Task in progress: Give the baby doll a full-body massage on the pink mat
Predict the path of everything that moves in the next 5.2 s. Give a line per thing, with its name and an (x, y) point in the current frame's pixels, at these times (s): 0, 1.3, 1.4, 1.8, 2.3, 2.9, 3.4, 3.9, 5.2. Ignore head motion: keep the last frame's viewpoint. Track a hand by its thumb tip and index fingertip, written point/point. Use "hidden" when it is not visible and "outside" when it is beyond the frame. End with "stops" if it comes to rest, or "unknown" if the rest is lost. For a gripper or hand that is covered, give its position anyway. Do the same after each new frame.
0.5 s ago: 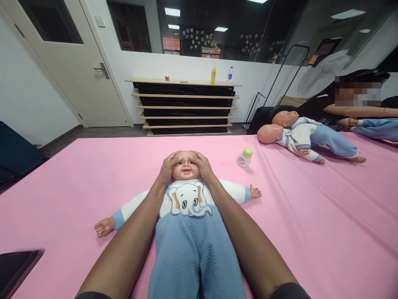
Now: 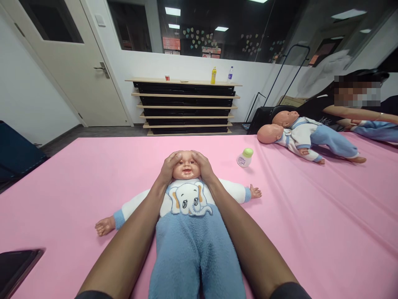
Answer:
right hand: (194, 156)/(191, 151) (197, 154)/(191, 152) (197, 154)/(191, 152) (192, 160)/(193, 151) (184, 181)/(195, 151) (186, 178)/(196, 151) (188, 177)/(195, 151) (194, 171)/(195, 150) (194, 172)/(195, 150)

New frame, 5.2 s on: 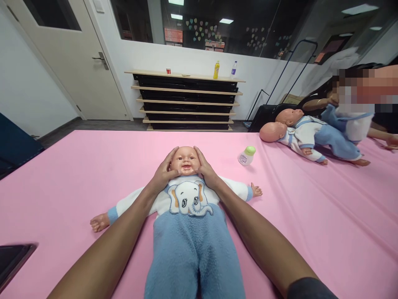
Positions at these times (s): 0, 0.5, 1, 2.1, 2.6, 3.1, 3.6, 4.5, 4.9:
right hand: (194, 169)/(195, 147) (191, 172)/(196, 147) (189, 174)/(196, 147) (189, 172)/(196, 147) (194, 167)/(196, 147) (196, 169)/(195, 147) (188, 174)/(196, 147) (195, 168)/(195, 147) (189, 174)/(196, 147)

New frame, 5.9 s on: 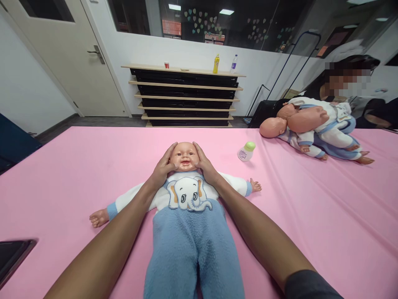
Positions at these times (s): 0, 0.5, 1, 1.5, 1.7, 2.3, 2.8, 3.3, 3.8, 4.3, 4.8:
left hand: (179, 164)/(176, 144) (181, 166)/(177, 144) (185, 169)/(176, 143) (183, 167)/(176, 144) (183, 167)/(176, 143) (185, 169)/(176, 143) (182, 165)/(177, 144) (179, 164)/(177, 143) (185, 169)/(177, 143) (179, 163)/(176, 144) (180, 166)/(177, 143)
right hand: (196, 164)/(195, 143) (193, 166)/(195, 143) (188, 169)/(195, 143) (189, 167)/(195, 143) (189, 168)/(195, 142) (187, 169)/(195, 143) (191, 165)/(195, 143) (195, 162)/(195, 142) (188, 169)/(195, 142) (192, 164)/(195, 142) (194, 166)/(195, 142)

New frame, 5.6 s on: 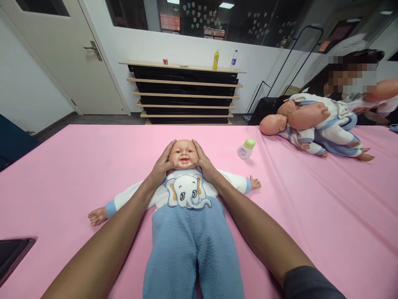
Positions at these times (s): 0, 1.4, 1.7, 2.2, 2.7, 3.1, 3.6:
right hand: (194, 161)/(194, 140) (187, 166)/(194, 140) (194, 162)/(194, 140) (192, 164)/(194, 140) (190, 165)/(194, 140) (187, 166)/(194, 140) (194, 161)/(194, 140)

